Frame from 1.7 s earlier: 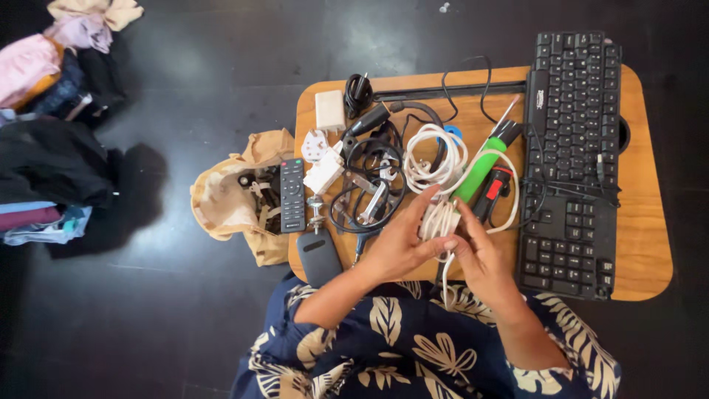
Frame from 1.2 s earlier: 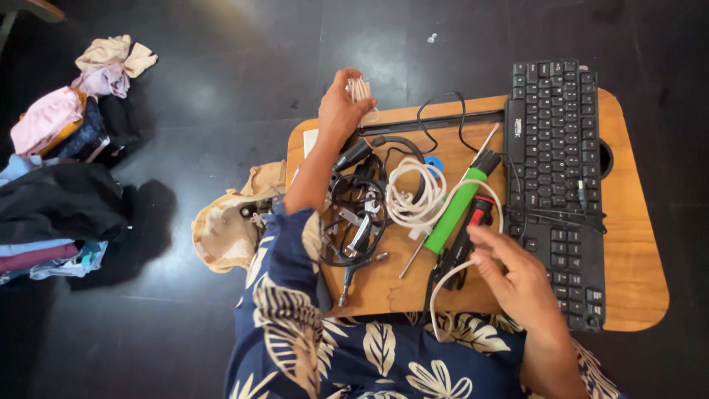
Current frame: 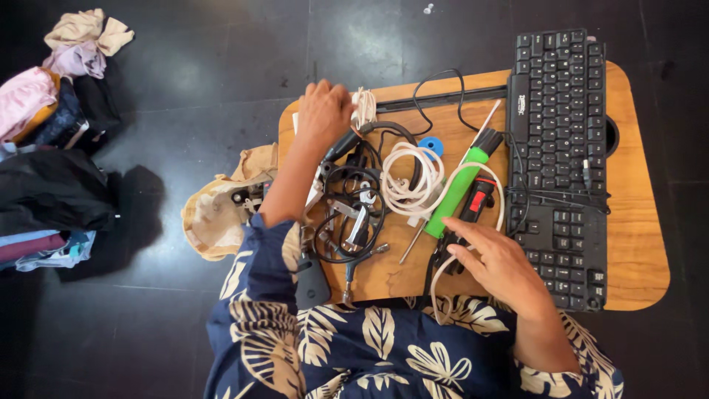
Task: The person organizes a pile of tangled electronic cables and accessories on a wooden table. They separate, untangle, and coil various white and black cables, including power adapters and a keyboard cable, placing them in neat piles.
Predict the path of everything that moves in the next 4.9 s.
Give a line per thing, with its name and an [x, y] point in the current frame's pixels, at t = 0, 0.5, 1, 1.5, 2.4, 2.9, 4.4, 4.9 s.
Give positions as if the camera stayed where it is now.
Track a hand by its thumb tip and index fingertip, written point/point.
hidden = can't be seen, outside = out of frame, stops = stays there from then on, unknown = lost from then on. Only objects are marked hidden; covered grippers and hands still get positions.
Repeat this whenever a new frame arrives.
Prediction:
black charger with USB cable: hidden hidden hidden hidden [327, 182] [327, 182] [330, 293] [364, 293]
thick black power cord with large connector: [345, 143] [345, 143] [345, 143] [345, 143] [356, 177] [388, 255] [384, 283] [384, 283]
left hand: [353, 107]/[343, 100] [352, 153]/[346, 137] [389, 267]/[379, 247] [353, 250]/[361, 243] [335, 228]/[311, 206] [300, 228]/[300, 219] [314, 274]/[358, 266] [361, 313]/[370, 284]
right hand: [451, 248]/[447, 218] [453, 243]/[448, 219] [430, 238]/[434, 222] [436, 216]/[435, 206] [416, 162]/[404, 148] [439, 231]/[437, 231] [434, 267]/[430, 230] [592, 265]/[589, 239]

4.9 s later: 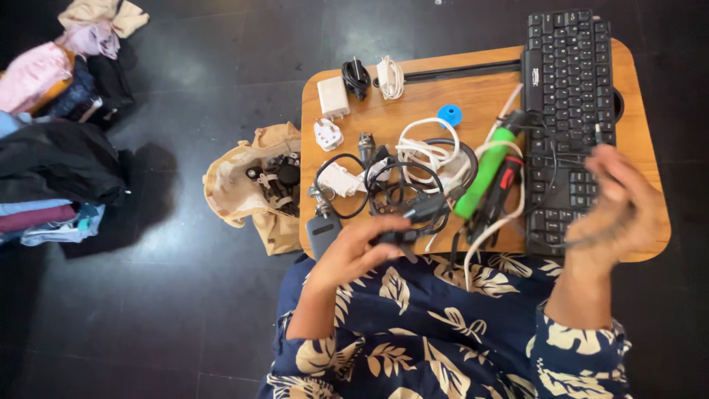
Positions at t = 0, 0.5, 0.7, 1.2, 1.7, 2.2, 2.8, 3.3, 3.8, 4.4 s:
black charger with USB cable: [397, 236] [400, 197] [386, 182] [400, 193] [398, 192] [415, 222] [420, 240] [421, 234] [414, 263] [383, 225]
left hand: [394, 255]/[401, 230] [402, 203]/[401, 181] [383, 182]/[387, 162] [399, 196]/[400, 169] [400, 202]/[395, 173] [413, 228]/[410, 208] [418, 233]/[411, 220] [425, 236]/[409, 204] [429, 281]/[433, 254] [396, 226]/[404, 226]
right hand: [618, 186]/[612, 168] [552, 175]/[559, 158] [553, 178]/[571, 159] [552, 169]/[556, 165] [682, 156]/[698, 155] [451, 247]/[462, 210] [436, 255]/[439, 248] [440, 251]/[442, 240] [423, 284]/[428, 257] [445, 276]/[446, 273]

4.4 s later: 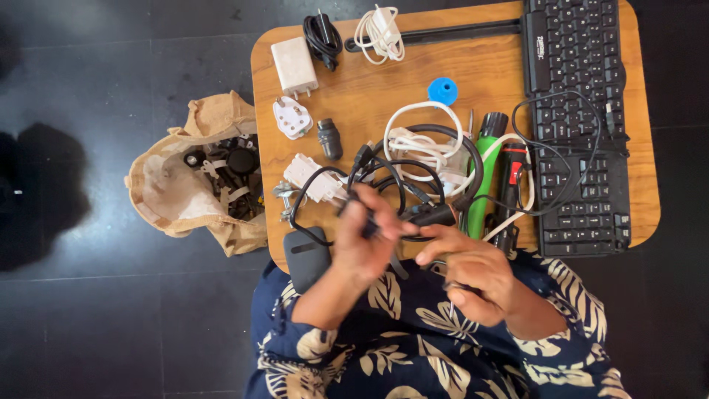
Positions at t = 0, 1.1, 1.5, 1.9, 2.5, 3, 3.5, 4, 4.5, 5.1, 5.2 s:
black charger with USB cable: [360, 216] [405, 210] [403, 210] [399, 212] [401, 214] [403, 220] [402, 220] [447, 231] [373, 194] [365, 190] [423, 219]
left hand: [375, 217]/[384, 212] [389, 208]/[401, 187] [402, 217]/[403, 185] [399, 220]/[399, 188] [375, 212]/[400, 185] [399, 235]/[397, 196] [385, 231]/[382, 195] [349, 226]/[367, 180] [361, 206]/[382, 179] [381, 212]/[367, 169] [412, 247]/[412, 201]
right hand: [441, 279]/[442, 276] [446, 241]/[443, 236] [446, 235]/[441, 233] [441, 238]/[439, 235] [436, 250]/[445, 229] [436, 243]/[445, 227] [418, 252]/[430, 222] [492, 248]/[498, 235] [400, 262]/[415, 206] [451, 314]/[450, 297] [469, 324]/[482, 308]

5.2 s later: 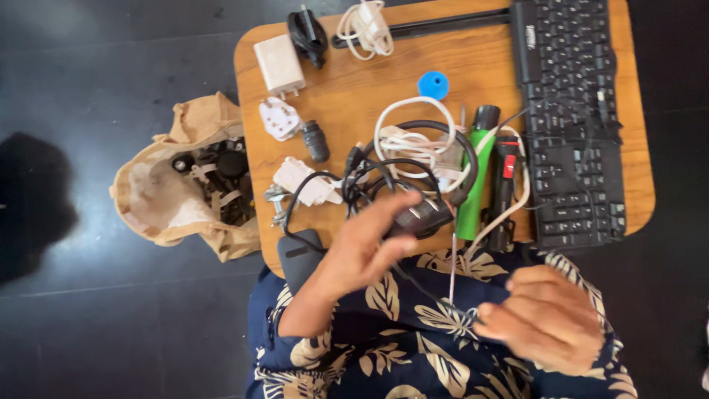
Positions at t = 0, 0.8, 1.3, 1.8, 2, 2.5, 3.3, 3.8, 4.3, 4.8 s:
black charger with USB cable: [419, 216] [398, 213] [390, 203] [356, 171] [428, 216] [417, 184] [453, 46] [476, 186] [388, 107] [455, 206]
left hand: [409, 245]/[407, 198] [391, 230]/[386, 197] [378, 213]/[383, 184] [357, 183]/[345, 151] [413, 233]/[423, 193] [419, 196]/[421, 157] [459, 64]/outside [428, 185]/[442, 151] [349, 89]/[348, 83] [432, 215]/[452, 181]
right hand: [468, 322]/[480, 305] [422, 223]/[419, 199] [425, 263]/[413, 239] [459, 318]/[447, 297] [524, 267]/[523, 253] [455, 156]/[454, 146] [464, 169]/[471, 138] [568, 199]/[595, 188] [452, 301]/[442, 290] [516, 155]/[525, 146]

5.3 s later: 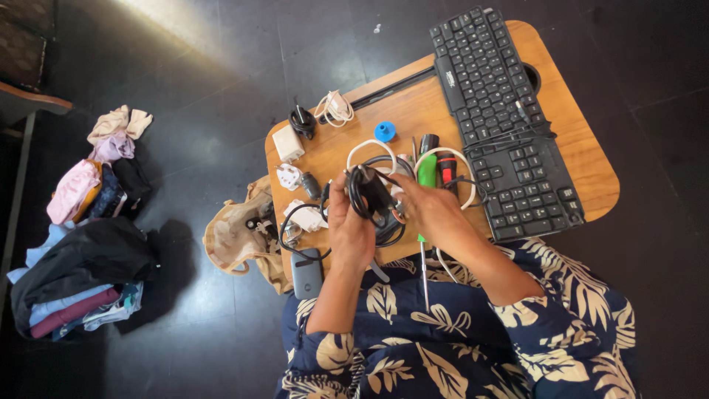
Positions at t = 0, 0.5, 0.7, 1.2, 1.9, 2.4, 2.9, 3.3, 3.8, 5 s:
black charger with USB cable: [370, 192] [334, 144] [360, 161] [410, 238] [349, 185] [353, 168] [415, 233] [362, 192] [368, 186] [377, 207]
left hand: [362, 196]/[351, 173] [325, 146]/[315, 129] [363, 168]/[350, 144] [400, 237]/[411, 213] [335, 177]/[336, 168] [351, 168]/[339, 158] [402, 244]/[409, 209] [361, 196]/[346, 167] [366, 189]/[355, 165] [378, 212]/[367, 185]
right hand: [401, 200]/[394, 175] [402, 241]/[389, 207] [437, 249]/[427, 228] [419, 190]/[412, 185] [456, 227]/[447, 216] [445, 297]/[429, 280] [463, 170]/[462, 157] [392, 215]/[388, 201] [421, 261]/[409, 243] [487, 223]/[455, 201]

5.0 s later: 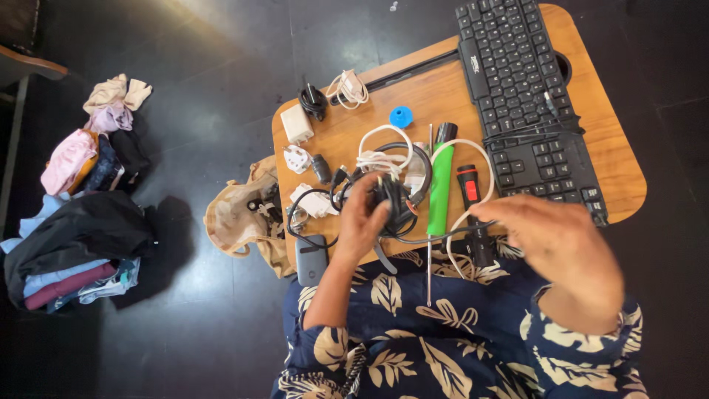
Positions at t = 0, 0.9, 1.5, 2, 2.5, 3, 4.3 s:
black charger with USB cable: [390, 202] [412, 248] [367, 186] [388, 193] [405, 222] [411, 226] [444, 191]
left hand: [388, 205]/[379, 176] [409, 252]/[422, 222] [358, 185]/[352, 166] [381, 196]/[368, 171] [406, 230]/[381, 201] [405, 230]/[395, 204] [404, 236]/[386, 195]
right hand: [508, 225]/[477, 201] [468, 152]/[459, 148] [413, 239]/[396, 219] [426, 216]/[436, 193] [429, 238]/[425, 225] [429, 258]/[426, 244] [462, 211]/[453, 173]

